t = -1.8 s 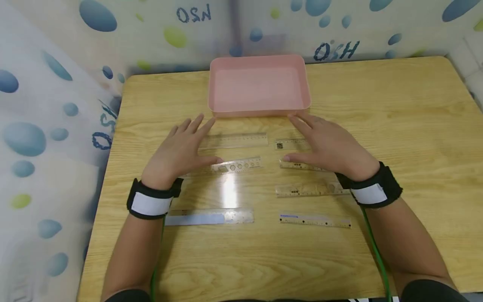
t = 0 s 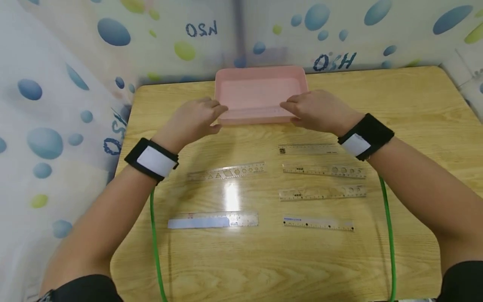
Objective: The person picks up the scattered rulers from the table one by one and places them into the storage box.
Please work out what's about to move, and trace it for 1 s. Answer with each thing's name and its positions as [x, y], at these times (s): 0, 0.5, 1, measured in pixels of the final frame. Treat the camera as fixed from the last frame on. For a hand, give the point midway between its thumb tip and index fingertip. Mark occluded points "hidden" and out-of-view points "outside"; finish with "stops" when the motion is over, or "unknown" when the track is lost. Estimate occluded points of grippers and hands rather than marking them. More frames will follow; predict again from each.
plain clear ruler: [253, 113] [258, 94] [262, 99]
left hand: [219, 119] [228, 97] [226, 100]
right hand: [283, 114] [281, 92] [284, 96]

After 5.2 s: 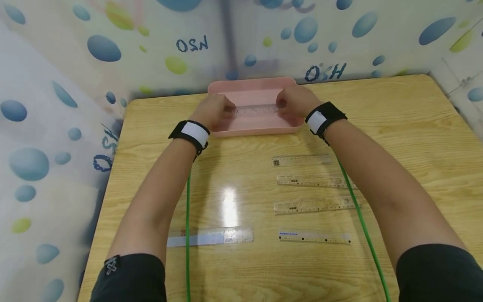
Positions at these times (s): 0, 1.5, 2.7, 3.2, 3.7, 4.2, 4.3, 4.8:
short clear ruler with black square mark: [301, 160] [301, 160] [301, 160] [299, 158] [286, 151] [264, 135] [260, 127] [249, 111]
left hand: [231, 110] [270, 148] [276, 161] [276, 159] [268, 150] [242, 139] [239, 134] [233, 111]
right hand: [275, 110] [292, 147] [316, 160] [311, 158] [298, 150] [275, 136] [272, 130] [259, 111]

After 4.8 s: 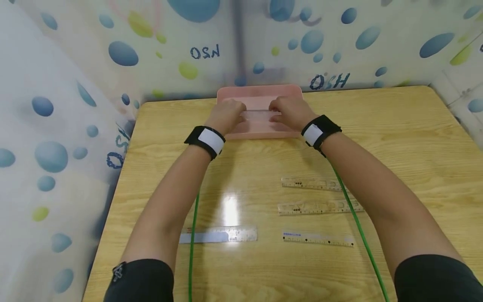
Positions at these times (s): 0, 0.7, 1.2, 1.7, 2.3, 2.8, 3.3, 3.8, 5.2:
clear ruler with blue strip: [212, 235] [212, 235] [212, 235] [212, 235] [215, 234] [215, 237] [216, 238] [228, 224] [263, 133]
left hand: [241, 116] [244, 114] [242, 112] [217, 194] [222, 235] [224, 235] [224, 238] [215, 224] [239, 135]
right hand: [266, 116] [266, 114] [266, 113] [263, 197] [256, 234] [250, 236] [256, 239] [261, 222] [285, 129]

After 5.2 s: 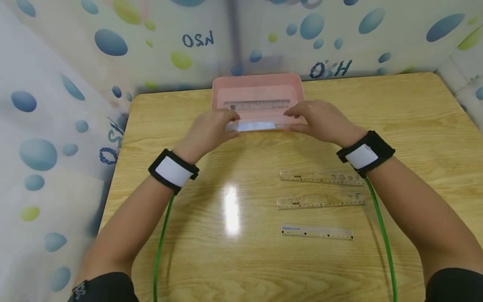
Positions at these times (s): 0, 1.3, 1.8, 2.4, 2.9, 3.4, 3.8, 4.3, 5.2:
clear ruler with blue strip: [260, 126] [259, 106] stops
yellowish clear stencil ruler: [322, 178] [322, 178] [322, 178] [322, 178] [322, 178] [324, 176] [323, 175] [323, 176] [294, 158]
left hand: [235, 128] [238, 106] [238, 107] [243, 107] [257, 158] [291, 173] [292, 175] [292, 175] [267, 160]
right hand: [284, 122] [275, 105] [275, 105] [278, 108] [301, 160] [335, 175] [342, 179] [342, 178] [307, 155]

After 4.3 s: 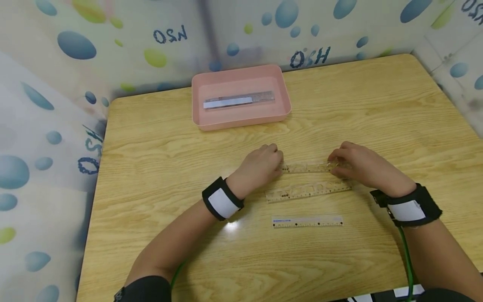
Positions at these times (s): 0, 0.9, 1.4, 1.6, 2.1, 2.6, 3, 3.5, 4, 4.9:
yellowish clear stencil ruler: [306, 167] [276, 151] [246, 113] [240, 101] stops
left hand: [277, 168] [250, 155] [227, 117] [222, 106] [222, 101] [222, 105] [222, 102] [230, 97] [253, 147] [272, 201]
right hand: [326, 168] [289, 148] [264, 113] [256, 101] [250, 97] [249, 99] [249, 100] [251, 102] [271, 150] [333, 190]

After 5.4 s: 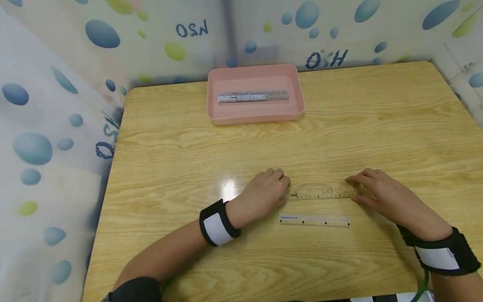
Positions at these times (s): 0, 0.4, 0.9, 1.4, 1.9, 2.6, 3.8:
yellowish clear stencil ruler with wavy edge: [318, 192] [319, 194] [317, 196] [314, 193] [301, 184] [268, 132] [253, 97]
left hand: [281, 194] [281, 196] [279, 195] [278, 197] [264, 185] [237, 135] [230, 99]
right hand: [346, 191] [346, 193] [343, 193] [334, 187] [316, 185] [289, 134] [268, 96]

